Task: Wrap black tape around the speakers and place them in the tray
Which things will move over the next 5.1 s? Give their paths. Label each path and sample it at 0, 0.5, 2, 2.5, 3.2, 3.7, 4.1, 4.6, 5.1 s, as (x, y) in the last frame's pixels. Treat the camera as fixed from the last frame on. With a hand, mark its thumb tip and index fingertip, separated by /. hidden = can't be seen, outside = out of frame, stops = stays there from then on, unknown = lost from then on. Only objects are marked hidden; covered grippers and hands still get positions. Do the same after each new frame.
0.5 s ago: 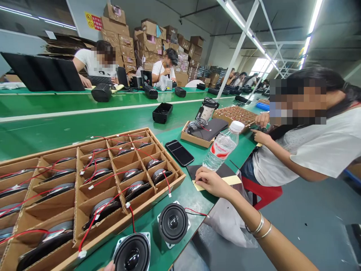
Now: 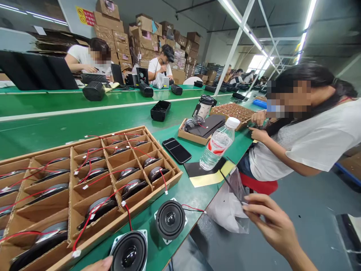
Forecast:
round black speaker with red wire: hidden (127, 261) outside outside outside outside outside outside outside
black tape strip: (232, 187) outside (190, 266) (190, 258) (144, 259) (177, 240) (170, 234) (166, 228) (157, 226)
right hand: (249, 212)/(246, 213) outside (130, 266)/outside (130, 267)/outside outside/(144, 261) (212, 227)/(201, 220) (191, 224)/(188, 221) (197, 202)/(197, 202) (182, 207)/(183, 202)

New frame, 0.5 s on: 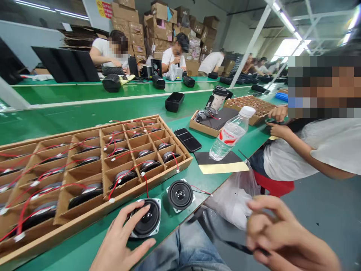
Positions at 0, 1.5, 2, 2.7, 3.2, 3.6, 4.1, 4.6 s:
round black speaker with red wire: (145, 218) (144, 249) (144, 249) (140, 250) (143, 248) (142, 247) (140, 244) (140, 242)
black tape strip: (236, 245) (196, 227) (196, 222) (158, 216) (186, 207) (180, 200) (177, 195) (170, 191)
left hand: (147, 231)/(147, 206) outside/(140, 210) outside/(142, 211) (151, 269)/(136, 217) (150, 262)/(140, 223) (146, 263)/(140, 224) (147, 252)/(136, 224) (143, 254)/(139, 223)
right hand: (260, 248)/(261, 247) (148, 220)/(145, 229) (147, 221)/(148, 226) (175, 239)/(159, 217) (218, 200)/(208, 194) (200, 188)/(197, 188) (206, 176)/(206, 177) (193, 173)/(194, 169)

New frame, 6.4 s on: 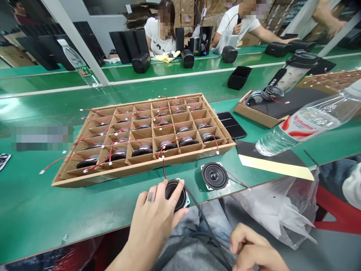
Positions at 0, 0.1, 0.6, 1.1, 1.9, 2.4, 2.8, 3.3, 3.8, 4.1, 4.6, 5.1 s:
round black speaker with red wire: (175, 195) (175, 195) (172, 197) (172, 199) (172, 198) (172, 200) (168, 199) (167, 203) (168, 203) (168, 202) (169, 204) (170, 205)
black tape strip: (206, 221) (208, 220) (217, 197) (205, 190) (203, 217) (192, 227) (194, 195) (192, 188) (192, 194) (192, 202) (190, 209) (189, 211)
left hand: (180, 207)/(180, 179) (182, 213)/(176, 174) (164, 214)/(182, 186) (164, 218)/(174, 184) (166, 218)/(179, 184) (170, 218)/(184, 188) (168, 223)/(172, 175) (160, 226)/(171, 187) (162, 227)/(170, 188) (162, 225)/(172, 188) (163, 225)/(176, 190) (170, 226)/(180, 191)
right hand: (240, 268)/outside (247, 261)/(246, 259) (255, 213)/(253, 213) (237, 199)/(236, 201) (227, 252)/(228, 259) outside (216, 205)/(214, 201) (215, 190)/(214, 193) (214, 203)/(213, 206) (212, 217)/(210, 223) (204, 227)/(202, 232) (199, 229)/(196, 233)

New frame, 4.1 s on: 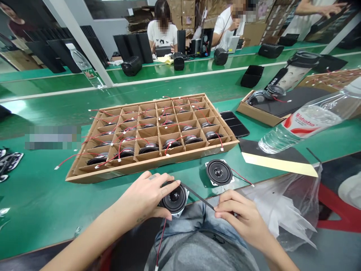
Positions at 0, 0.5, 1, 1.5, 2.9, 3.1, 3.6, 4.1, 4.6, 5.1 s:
black tape strip: (198, 196) (196, 203) (195, 205) (191, 195) (187, 185) (187, 186) (187, 189) hidden hidden hidden
left hand: (169, 218)/(178, 184) (170, 219)/(182, 185) (177, 220)/(185, 186) (184, 206)/(185, 177) (172, 215)/(177, 184) (174, 217)/(179, 184) (176, 219)/(182, 185) (178, 220)/(182, 185) (178, 220)/(181, 185) (180, 219)/(184, 187)
right hand: (217, 210)/(216, 215) (211, 219)/(208, 224) (206, 221)/(203, 224) (197, 202)/(194, 204) (191, 187)/(194, 189) (190, 187)/(193, 190) (189, 191)/(191, 193) (187, 190)/(190, 193) (187, 189)/(190, 191) (187, 197)/(191, 198)

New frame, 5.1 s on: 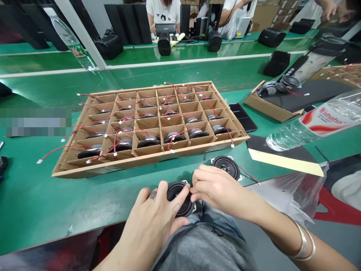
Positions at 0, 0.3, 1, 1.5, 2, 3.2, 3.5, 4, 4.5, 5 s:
round black speaker with red wire: (179, 199) (179, 197) (185, 199) (162, 207) (154, 213) (140, 117) (142, 116) (143, 122) (143, 121) (144, 119)
round black speaker with red wire: (226, 169) (226, 169) (230, 174) (220, 181) (224, 198) (166, 113) (166, 114) (165, 122) hidden hidden
left hand: (183, 217)/(187, 184) (181, 216)/(186, 180) (192, 206)/(193, 191) (180, 226)/(164, 180) (162, 218)/(164, 197) (144, 114)/(141, 109) (148, 118)/(143, 112) (140, 124)/(143, 113) (139, 118)/(141, 119) (139, 117)/(138, 119)
right hand: (191, 196)/(195, 196) (207, 196)/(194, 198) (238, 175)/(234, 177) (225, 177)/(224, 173) (220, 189)/(214, 175) (169, 115)/(163, 105) (169, 120)/(163, 111) (166, 136)/(163, 123) (151, 118)/(154, 121) (150, 118)/(153, 120)

